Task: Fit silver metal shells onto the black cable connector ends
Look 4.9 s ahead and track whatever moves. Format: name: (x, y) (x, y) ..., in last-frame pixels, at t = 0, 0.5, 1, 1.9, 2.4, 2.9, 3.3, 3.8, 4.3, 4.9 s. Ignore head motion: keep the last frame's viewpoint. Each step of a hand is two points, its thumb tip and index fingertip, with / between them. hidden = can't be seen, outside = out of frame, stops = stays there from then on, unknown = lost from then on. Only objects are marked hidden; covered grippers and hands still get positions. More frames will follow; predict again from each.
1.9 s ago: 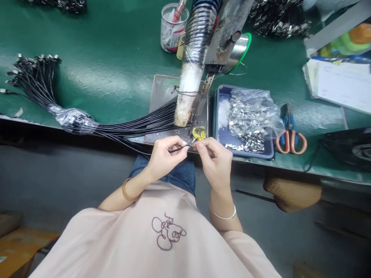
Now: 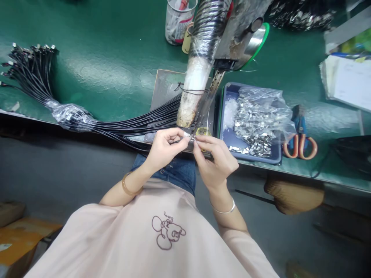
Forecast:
black cable with connector: hidden hidden hidden hidden (134, 133) (140, 149) stops
thin solder wire: (207, 127) (210, 128) (263, 133) (233, 95) (238, 93) (226, 111) (202, 127) (207, 126) (204, 126) (206, 132)
silver metal shell: hidden hidden hidden hidden (242, 143) (230, 145) (200, 145) (206, 144) (194, 147) (192, 147)
left hand: (196, 139)/(188, 144) (194, 142)/(188, 147) (172, 133)/(166, 115) (165, 129)/(170, 122) (171, 133)/(171, 134) (181, 177)/(178, 183) (192, 149)/(185, 149) (194, 151)/(186, 152) (191, 150)/(191, 153) (198, 149)/(189, 150)
right hand: (195, 142)/(192, 147) (195, 146)/(194, 151) (267, 147)/(270, 147) (232, 142)/(237, 145) (246, 140)/(249, 145) (232, 143)/(237, 150) (203, 149)/(199, 152) (210, 147)/(206, 150) (195, 148)/(193, 152) (203, 154)/(201, 154)

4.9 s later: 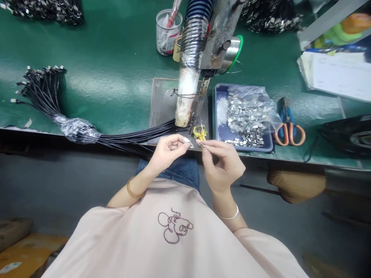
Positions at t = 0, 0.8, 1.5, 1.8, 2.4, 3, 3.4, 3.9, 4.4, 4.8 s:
silver metal shell: (192, 144) (191, 142) (193, 141) (192, 140) (192, 136) (191, 136) (191, 136) (191, 137) (191, 137) (192, 140)
left hand: (197, 145)/(189, 147) (194, 144)/(189, 146) (194, 142)/(190, 146) (195, 140)/(189, 145) (195, 135)/(190, 138) (193, 137)/(189, 140) (193, 137)/(189, 140) (192, 137)/(188, 140) (190, 138)/(188, 140) (192, 142)/(190, 145)
right hand: (203, 149)/(200, 150) (204, 143)/(204, 145) (197, 145)/(196, 146) (194, 144)/(193, 147) (195, 140)/(192, 143) (194, 139)/(192, 143) (194, 140)/(192, 145) (194, 140)/(192, 143) (194, 142)/(193, 148) (196, 139)/(195, 141)

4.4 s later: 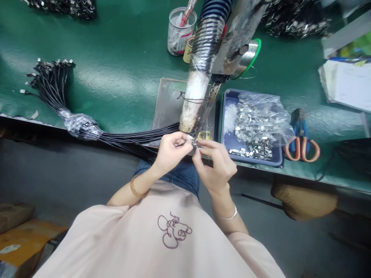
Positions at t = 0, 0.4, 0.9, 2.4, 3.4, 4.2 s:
thin solder wire: (206, 130) (202, 134) (201, 136) (238, 121) (202, 140) (201, 138)
silver metal shell: (194, 143) (195, 145) (195, 148) (198, 189) (190, 152) (193, 155)
left hand: (193, 144)/(191, 145) (195, 148)/(193, 150) (200, 152)/(191, 155) (195, 187)/(187, 189) (191, 153)/(185, 157) (190, 155)/(186, 162)
right hand: (197, 147)/(195, 154) (199, 145)/(198, 147) (200, 147)/(200, 149) (253, 147)/(243, 150) (198, 150)/(193, 155) (198, 150)/(197, 153)

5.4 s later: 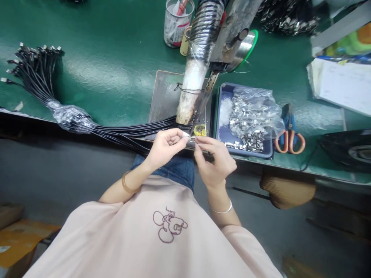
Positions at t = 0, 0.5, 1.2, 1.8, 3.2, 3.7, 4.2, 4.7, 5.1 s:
black cable with connector: hidden hidden hidden (139, 134) (136, 145) (139, 147) stops
thin solder wire: (205, 127) (203, 122) (229, 134) (233, 91) (229, 96) (204, 122) (203, 123) (204, 127) (202, 127)
silver metal shell: (191, 138) (190, 135) (191, 161) hidden hidden hidden hidden hidden hidden
silver metal shell: (193, 139) (191, 136) (192, 162) hidden hidden hidden hidden hidden hidden
silver metal shell: hidden hidden hidden hidden (229, 130) (193, 140) stops
left hand: (195, 139)/(187, 143) (195, 133)/(187, 140) (187, 163)/(185, 167) (172, 120)/(176, 123) (189, 140)/(180, 143) (195, 143)/(186, 148) (192, 145)/(188, 150) (194, 143)/(188, 146) (199, 142)/(189, 145)
right hand: (195, 144)/(194, 147) (194, 139)/(191, 141) (226, 153)/(224, 154) (233, 135)/(238, 136) (228, 134)/(231, 137) (198, 140)/(197, 144) (194, 143)/(191, 147) (204, 147)/(203, 147) (196, 144)/(196, 146)

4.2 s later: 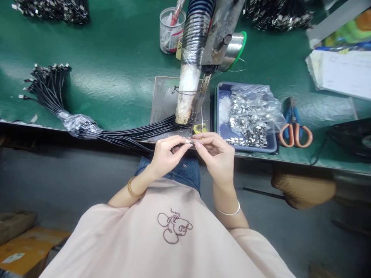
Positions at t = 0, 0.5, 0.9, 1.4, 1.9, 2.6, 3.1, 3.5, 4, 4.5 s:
silver metal shell: (192, 143) (191, 142) (193, 140) (193, 137) (192, 133) (192, 134) (191, 134) (191, 133) (192, 136) (191, 140)
left hand: (194, 145)/(190, 149) (194, 142)/(190, 145) (199, 141)/(190, 144) (197, 136)/(190, 143) (197, 133)/(190, 137) (191, 136)/(189, 139) (195, 135)/(189, 139) (192, 135)/(190, 139) (189, 137)/(188, 140) (196, 141)/(187, 152)
right hand: (195, 142)/(193, 146) (205, 145)/(203, 145) (198, 143)/(197, 145) (197, 142)/(194, 147) (195, 138)/(193, 140) (194, 137)/(194, 140) (195, 137)/(195, 142) (194, 136)/(194, 139) (193, 139)/(193, 144) (195, 142)/(195, 145)

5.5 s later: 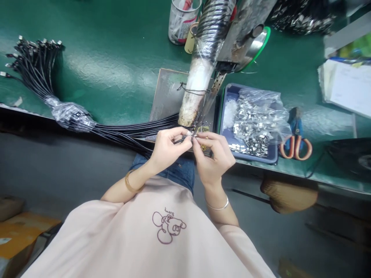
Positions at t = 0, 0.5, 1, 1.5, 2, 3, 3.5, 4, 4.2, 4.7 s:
thin solder wire: (202, 127) (206, 125) (207, 124) (206, 128) (204, 130) (210, 126) (205, 139) (236, 95) (234, 91) (237, 98)
silver metal shell: (193, 136) (192, 138) (192, 139) (193, 142) (192, 140) (194, 139) (192, 150) (192, 147) (192, 146) (193, 143)
silver metal shell: hidden hidden hidden hidden hidden hidden hidden hidden (229, 130) (238, 137)
left hand: (191, 139)/(190, 142) (192, 139)/(187, 143) (193, 139)/(187, 144) (195, 146)/(189, 151) (190, 141)/(188, 147) (194, 142)/(190, 145) (194, 149)/(188, 156) (195, 181)/(192, 187) (201, 180)/(192, 184) (194, 148)/(190, 147)
right hand: (195, 138)/(193, 141) (193, 142)/(193, 149) (193, 144)/(193, 151) (207, 144)/(206, 146) (194, 144)/(193, 147) (196, 143)/(193, 147) (194, 152)/(195, 151) (230, 132)/(232, 137) (227, 127)/(229, 130) (237, 137)/(238, 141)

